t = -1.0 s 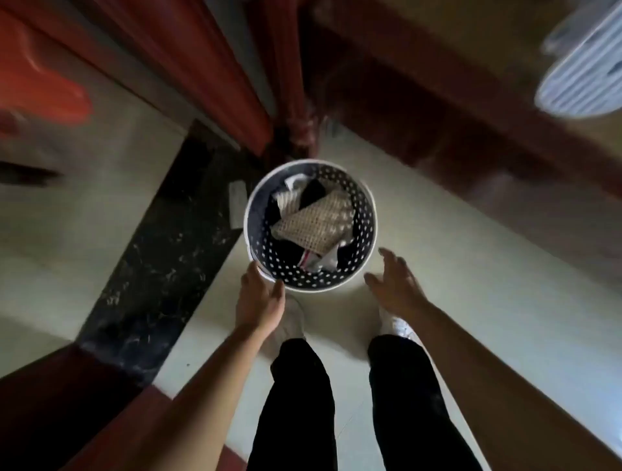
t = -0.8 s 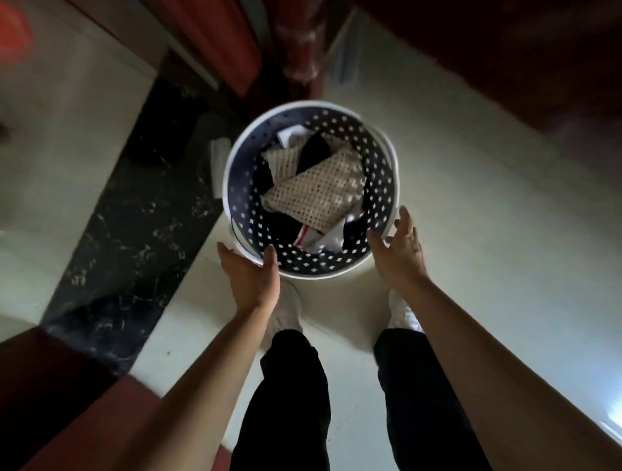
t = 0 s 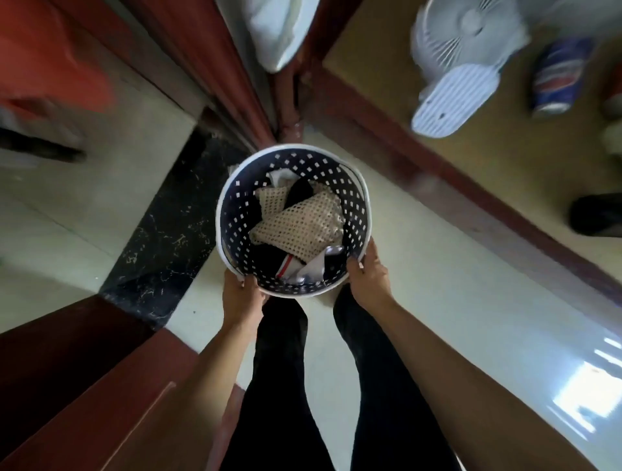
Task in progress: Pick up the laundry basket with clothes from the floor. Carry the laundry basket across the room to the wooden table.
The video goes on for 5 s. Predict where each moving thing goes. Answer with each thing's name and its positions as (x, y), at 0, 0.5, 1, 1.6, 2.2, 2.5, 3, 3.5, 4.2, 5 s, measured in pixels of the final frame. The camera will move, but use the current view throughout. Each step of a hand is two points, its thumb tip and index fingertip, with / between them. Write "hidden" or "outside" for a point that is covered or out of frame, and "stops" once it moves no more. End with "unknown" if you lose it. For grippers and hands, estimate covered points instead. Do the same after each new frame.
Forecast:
purple perforated laundry basket with clothes: (294, 220) (330, 247) hidden hidden hidden hidden hidden hidden outside outside
left hand: (252, 273)/(249, 262) (132, 397)/(103, 258) unknown
right hand: (350, 257)/(363, 232) (495, 347)/(523, 249) outside outside unknown

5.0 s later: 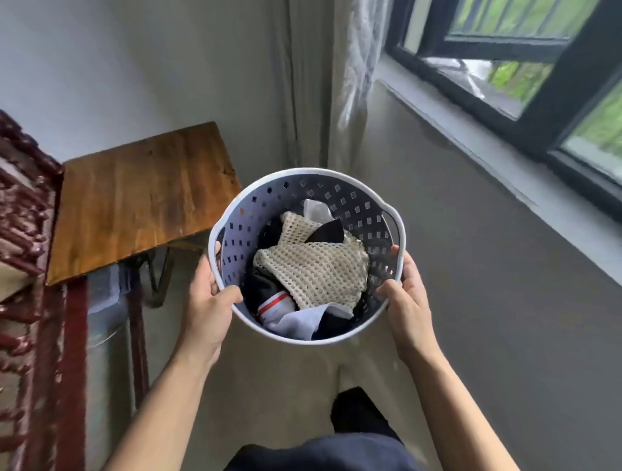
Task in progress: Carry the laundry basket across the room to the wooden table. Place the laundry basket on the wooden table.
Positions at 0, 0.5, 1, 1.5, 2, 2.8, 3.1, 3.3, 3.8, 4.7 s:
purple perforated laundry basket with clothes: (307, 256) (185, 185) (147, 131) (139, 116) (127, 138) (120, 138) (91, 128) (77, 126) (53, 126) (44, 125)
left hand: (240, 296)/(235, 248) (150, 234)/(125, 204) (108, 163)/(88, 140) (108, 144)/(91, 125) (93, 162)/(87, 151) (112, 168)/(110, 169) (73, 157)/(73, 152) (58, 156)/(55, 148) (36, 149)/(21, 146) (44, 154)/(43, 161)
right hand: (380, 290)/(375, 249) (250, 180)/(232, 154) (205, 136)/(190, 115) (181, 114)/(176, 105) (161, 141)/(163, 134) (153, 127)/(153, 130) (125, 125)/(128, 126) (109, 124)/(115, 124) (84, 132)/(98, 132) (76, 131)/(78, 131)

